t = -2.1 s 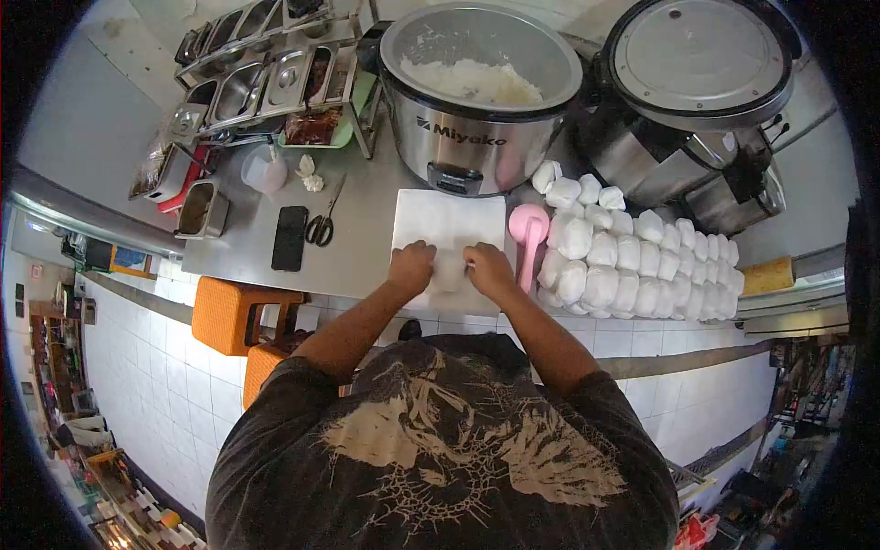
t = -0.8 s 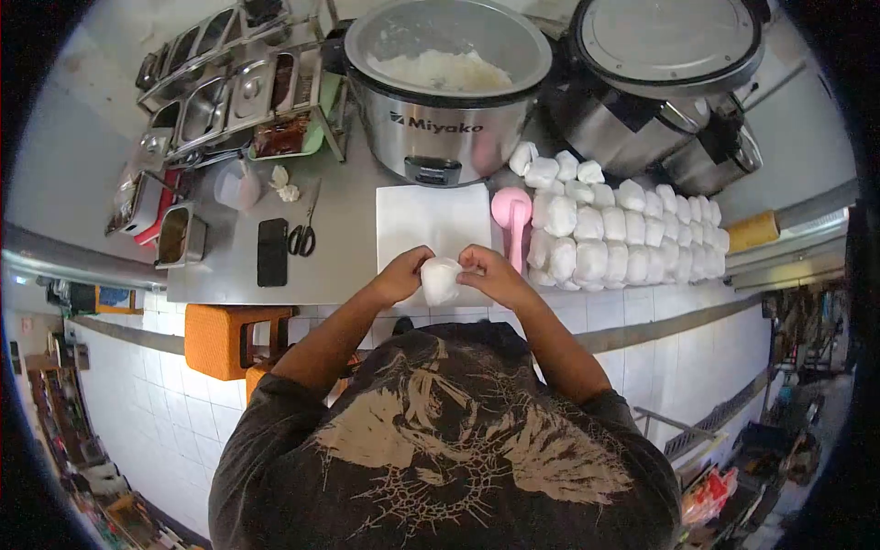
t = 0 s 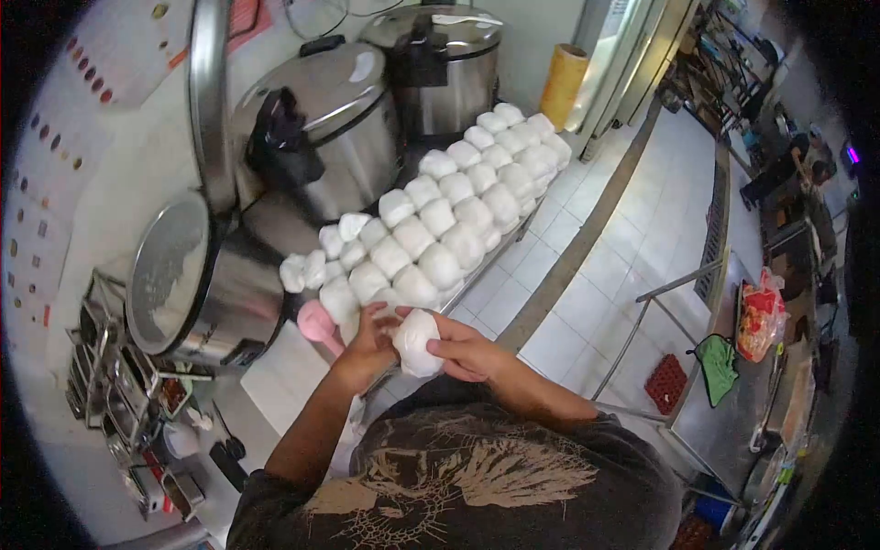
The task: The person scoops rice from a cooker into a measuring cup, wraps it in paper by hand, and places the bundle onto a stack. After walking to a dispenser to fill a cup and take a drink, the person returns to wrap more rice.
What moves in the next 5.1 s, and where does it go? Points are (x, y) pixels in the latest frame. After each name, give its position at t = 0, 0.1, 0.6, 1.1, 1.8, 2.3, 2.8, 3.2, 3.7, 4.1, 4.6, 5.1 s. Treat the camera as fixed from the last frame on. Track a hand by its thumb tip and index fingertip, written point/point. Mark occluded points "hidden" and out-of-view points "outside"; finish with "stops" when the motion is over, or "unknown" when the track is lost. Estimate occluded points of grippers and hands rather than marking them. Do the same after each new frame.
pink measuring scoop: (318, 324) (318, 324) (318, 324) (318, 324) (316, 322) (282, 355) (256, 289) (161, 234) (235, 262) (198, 308) (166, 285) (173, 274)
white rice paddle: hidden hidden hidden hidden hidden (200, 308) (211, 297) (174, 284) (120, 317) (139, 346) (115, 336) (143, 319)
paper-wrapped rice bundle: (417, 342) (447, 313) (549, 150) stops
left hand: (401, 350)/(384, 304) (417, 337)/(399, 298) (355, 353)/(354, 352) (346, 361)/(350, 363) (147, 336)/(145, 330) (189, 330)/(188, 315) (223, 288)/(229, 281) (167, 278)/(171, 266) (112, 331)/(110, 329) (152, 370)/(157, 375) (128, 366)/(125, 357) (148, 351)/(144, 331)
right hand: (429, 341)/(405, 310) (460, 303)/(443, 270) (546, 139)/(547, 139) (575, 147)/(573, 148) (321, 369)/(319, 340) (295, 376)/(287, 367) (261, 330)/(251, 314) (154, 246)/(147, 227) (213, 268)/(216, 261) (192, 306)/(200, 297) (162, 294)/(170, 301) (178, 304)/(184, 305)

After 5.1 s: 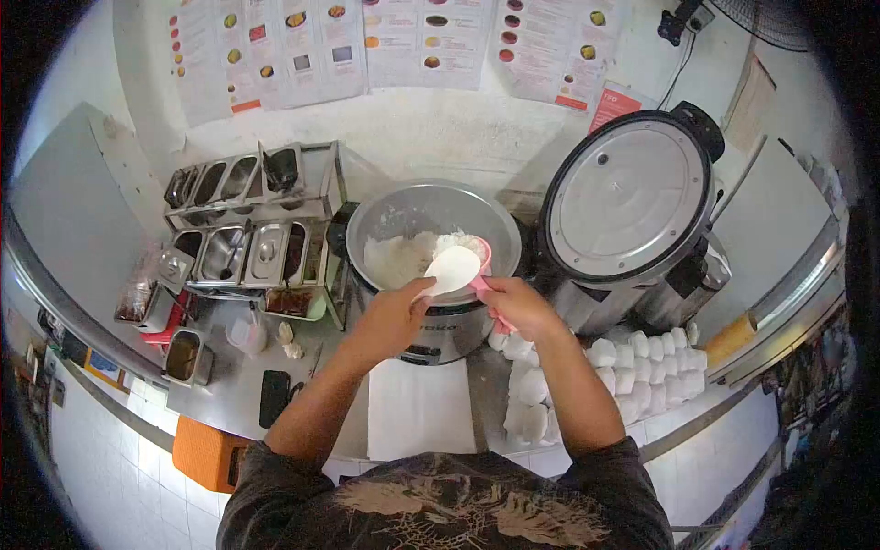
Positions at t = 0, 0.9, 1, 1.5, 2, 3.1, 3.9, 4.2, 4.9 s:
pink measuring scoop: (477, 261) (477, 265) (475, 264) (472, 273) (473, 265) (479, 391) (481, 396) (481, 396) (470, 384)
white rice paddle: (448, 272) (467, 257) (466, 251) (469, 259) hidden hidden hidden hidden hidden
left hand: (424, 299)/(429, 277) (446, 276)/(451, 264) (445, 271)/(448, 259) (437, 272)/(444, 258) (397, 277)/(387, 262) (384, 432)/(383, 425) (373, 422)/(376, 417) (382, 445)/(379, 431) (375, 432)/(367, 423)
right hand: (480, 294)/(472, 295) (485, 293)/(475, 286) (484, 292)/(474, 286) (484, 293)/(474, 289) (491, 306)/(479, 294) (476, 430)/(487, 399) (429, 447)/(433, 433) (426, 452)/(430, 436) (471, 412)/(478, 386)

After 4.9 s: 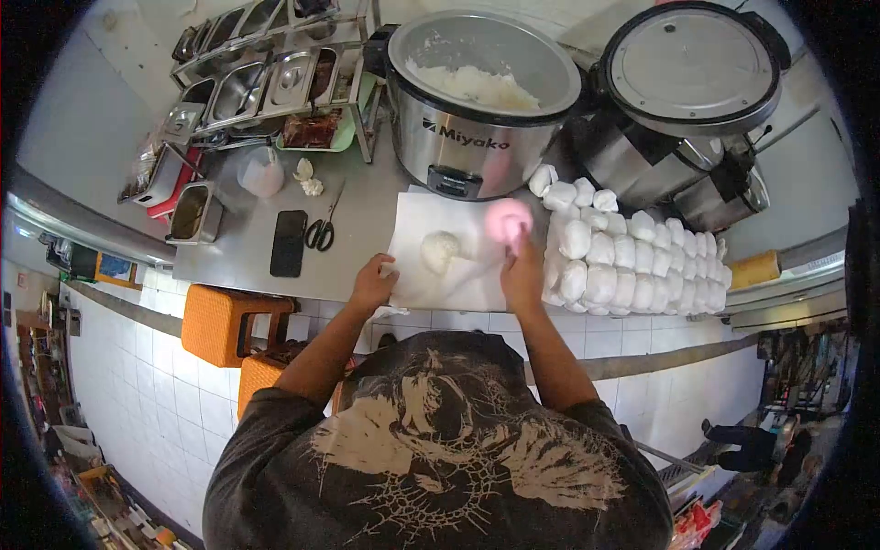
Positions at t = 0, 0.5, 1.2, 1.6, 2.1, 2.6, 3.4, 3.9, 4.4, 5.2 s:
pink measuring scoop: (510, 224) (448, 257) (530, 228) stops
paper-wrapped rice bundle (white wrapping sheet): (445, 253) (447, 258) (447, 253) (445, 254) (443, 272) (441, 268) (447, 262) (443, 274) stops
left hand: (399, 274)/(391, 264) (402, 281)/(403, 248) (394, 290)/(406, 270) (395, 272)/(401, 266) (398, 305)/(397, 301) (394, 284)/(387, 287) (420, 248)/(417, 234) (400, 256)/(398, 249) (446, 316)/(451, 277) (429, 276)/(426, 268)
right hand: (510, 255)/(521, 225) (476, 271)/(464, 245) (509, 252)/(531, 229) (471, 306)/(476, 282) (492, 298)/(496, 296) (488, 275)/(493, 270) (472, 254)/(467, 226) (459, 238)/(452, 236) (458, 300)/(453, 275) (463, 270)/(465, 264)

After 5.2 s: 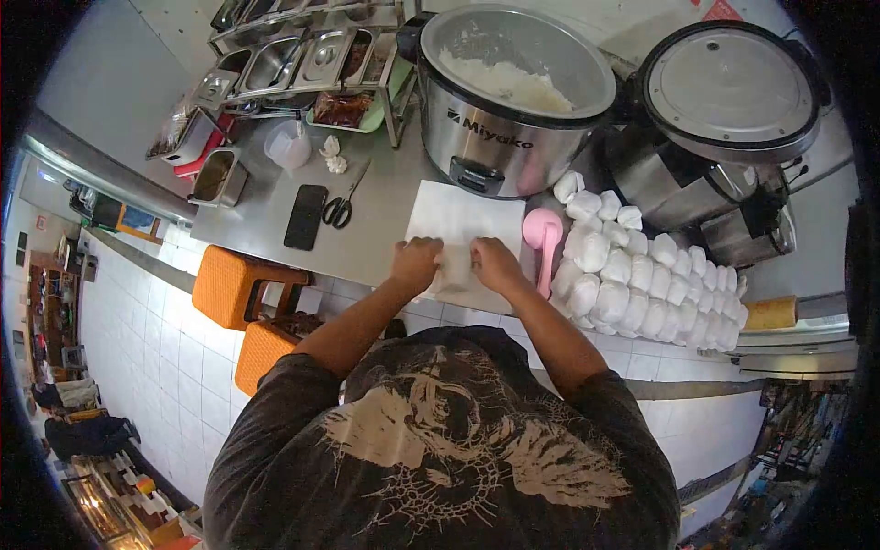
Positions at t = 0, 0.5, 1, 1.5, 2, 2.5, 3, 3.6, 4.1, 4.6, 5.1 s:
paper-wrapped rice bundle (white wrapping sheet): (455, 267) (456, 272) (455, 266) (450, 288) (568, 330) (688, 373) (730, 331) stops
left hand: (439, 268)/(437, 259) (433, 288)/(436, 279) (433, 267)/(436, 261) (438, 285)/(448, 274) (562, 319)/(577, 311) (671, 376)/(663, 355) (628, 353)/(617, 353) (623, 341)/(615, 341) (717, 360)/(713, 358) (705, 364)/(699, 363) (692, 361)/(687, 359)
right hand: (474, 266)/(477, 261) (480, 284)/(476, 273) (474, 271)/(477, 268) (473, 294)/(480, 282) (582, 346)/(587, 326) (707, 380)/(704, 365) (739, 330)/(744, 335) (739, 344)/(744, 341) (760, 321)/(764, 315) (740, 281)/(740, 280) (743, 282)/(738, 275)

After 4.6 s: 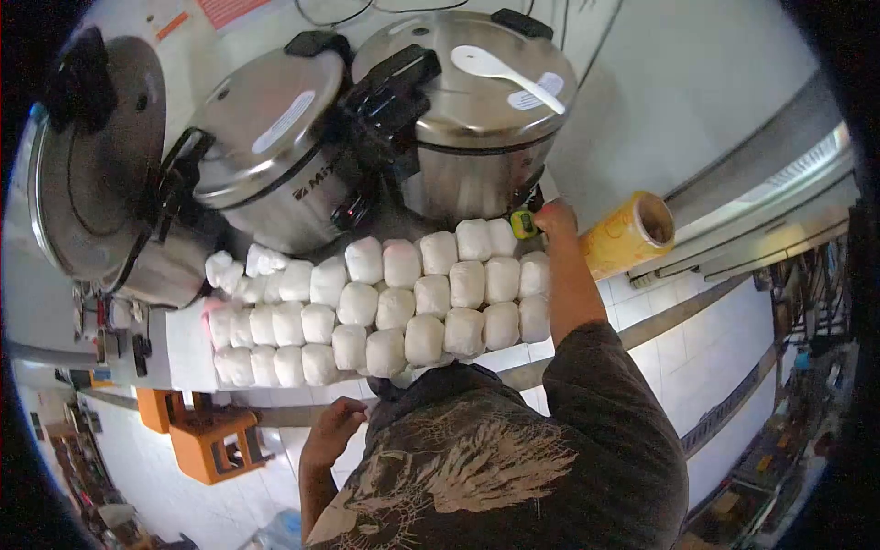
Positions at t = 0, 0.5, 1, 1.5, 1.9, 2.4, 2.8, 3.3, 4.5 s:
pink measuring scoop: (208, 316) (208, 316) (208, 316) (208, 316) (208, 316) (208, 316) (208, 316) (204, 318) (89, 240)
left hand: (362, 415)/(364, 411) (340, 412)/(344, 408) (344, 408)/(349, 408) (346, 414)/(350, 414) (336, 428)/(340, 427) (280, 460)/(285, 457) (206, 462)/(213, 463) (152, 409)/(158, 408) (114, 243)/(116, 227)
right hand: (540, 218)/(549, 212) (508, 229)/(506, 219) (507, 235)/(504, 230) (506, 236)/(503, 222) (511, 230)/(521, 212) (324, 310)/(325, 302) (195, 387)/(190, 370) (198, 347)/(209, 332) (80, 273)/(74, 250)

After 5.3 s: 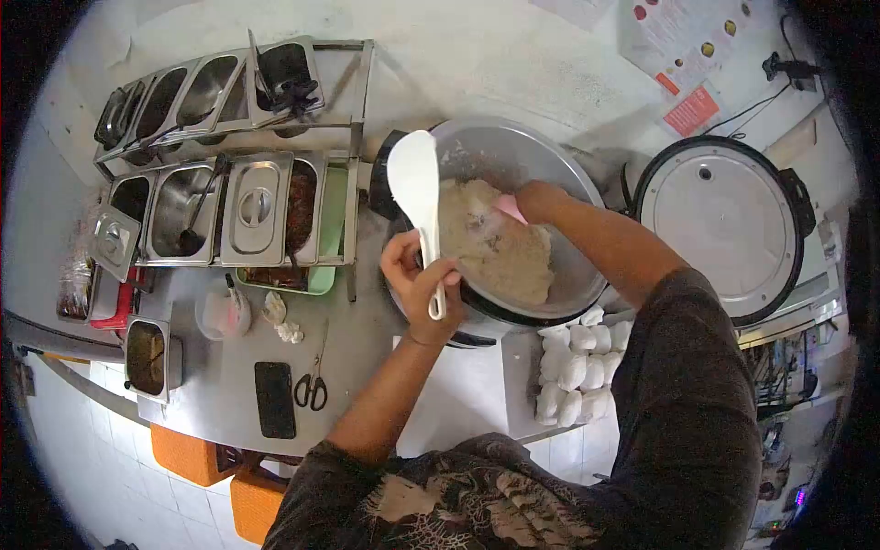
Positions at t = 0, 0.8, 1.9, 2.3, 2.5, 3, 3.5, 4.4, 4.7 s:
pink measuring scoop: (509, 208) (475, 247) (489, 221) (483, 260) (540, 247) (580, 270) (582, 266) (510, 392) (461, 418)
white rice paddle: (419, 199) (409, 204) (438, 228) (423, 236) (451, 226) (584, 278) (590, 246) (373, 388) (376, 394)
left hand: (460, 276)/(449, 255) (453, 283)/(442, 261) (412, 288)/(405, 267) (434, 293)/(429, 298) (443, 293)/(436, 261) (555, 324)/(558, 293) (556, 285)/(569, 252) (379, 419)/(366, 397) (404, 432)/(396, 408)
right hand: (517, 215)/(521, 209) (498, 265)/(503, 259) (511, 234)/(516, 230) (526, 275)/(528, 278) (575, 276)/(572, 293) (600, 309)/(591, 320) (602, 310)/(586, 305) (543, 414)/(534, 388) (494, 422)/(477, 411)

